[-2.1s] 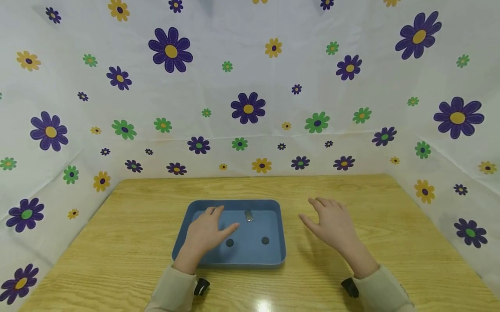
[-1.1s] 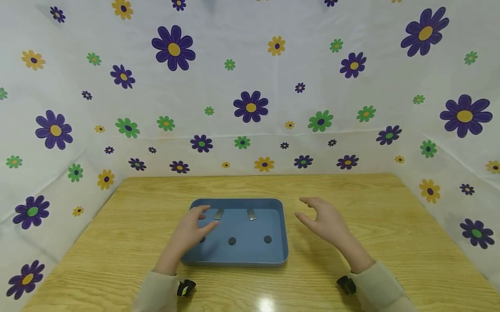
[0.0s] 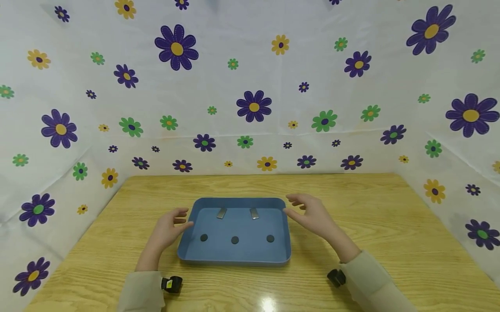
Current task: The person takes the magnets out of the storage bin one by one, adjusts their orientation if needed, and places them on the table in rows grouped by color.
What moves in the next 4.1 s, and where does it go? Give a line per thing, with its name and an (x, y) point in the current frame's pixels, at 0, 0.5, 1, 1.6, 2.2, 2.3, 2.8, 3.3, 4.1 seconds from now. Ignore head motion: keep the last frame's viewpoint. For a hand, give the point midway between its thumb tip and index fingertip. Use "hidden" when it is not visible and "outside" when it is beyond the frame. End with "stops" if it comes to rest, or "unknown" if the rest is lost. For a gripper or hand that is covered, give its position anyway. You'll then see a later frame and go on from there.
right hand: (285, 202) (275, 203) (269, 203) (259, 205) (253, 208) (253, 208) (255, 209) (254, 210) (252, 215)

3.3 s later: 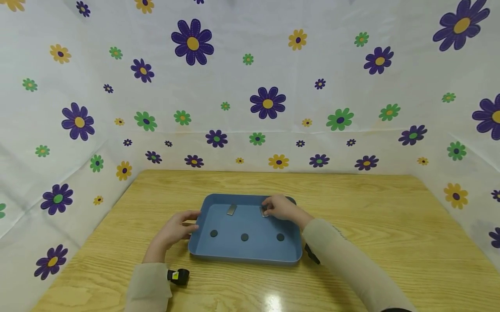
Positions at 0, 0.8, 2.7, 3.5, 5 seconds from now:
silver rectangular magnet: (265, 211) (266, 211) (265, 215) (267, 207) (311, 205)
right hand: (264, 208) (263, 213) (266, 215) (268, 207) (311, 204)

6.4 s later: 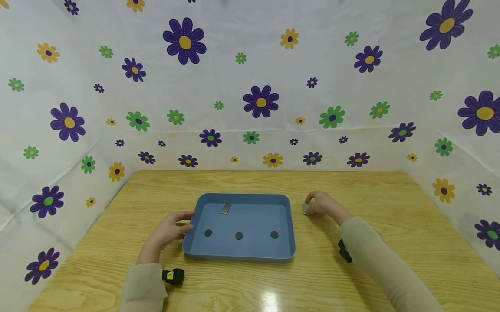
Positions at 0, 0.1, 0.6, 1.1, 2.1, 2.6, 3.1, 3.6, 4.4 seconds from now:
right hand: (305, 207) (305, 207) (306, 208) (304, 207) (302, 198) (294, 197) (283, 198) (276, 199) (264, 195)

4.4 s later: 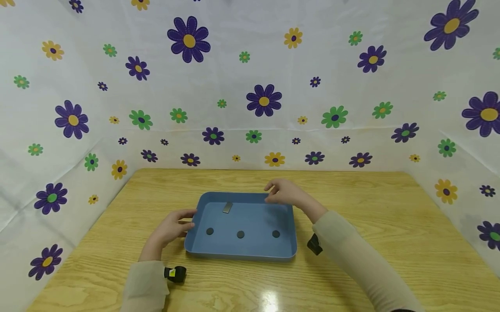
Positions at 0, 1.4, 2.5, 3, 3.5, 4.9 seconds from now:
silver rectangular magnet: (227, 207) (227, 207) (227, 207) (227, 207) (227, 209) (238, 206)
right hand: (266, 194) (241, 191) (235, 198) (231, 205) (227, 212) (235, 210)

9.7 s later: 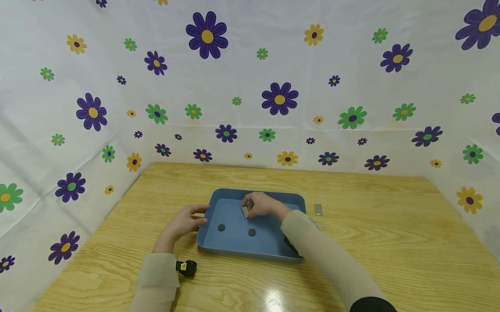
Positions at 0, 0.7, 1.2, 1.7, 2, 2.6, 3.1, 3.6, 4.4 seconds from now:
silver rectangular magnet: (245, 211) (246, 205) (250, 196) (269, 189) (282, 192) (307, 195) (328, 199) (340, 203) (344, 210)
right hand: (246, 210) (248, 204) (252, 195) (269, 189) (282, 191) (307, 194) (327, 197) (340, 202) (343, 208)

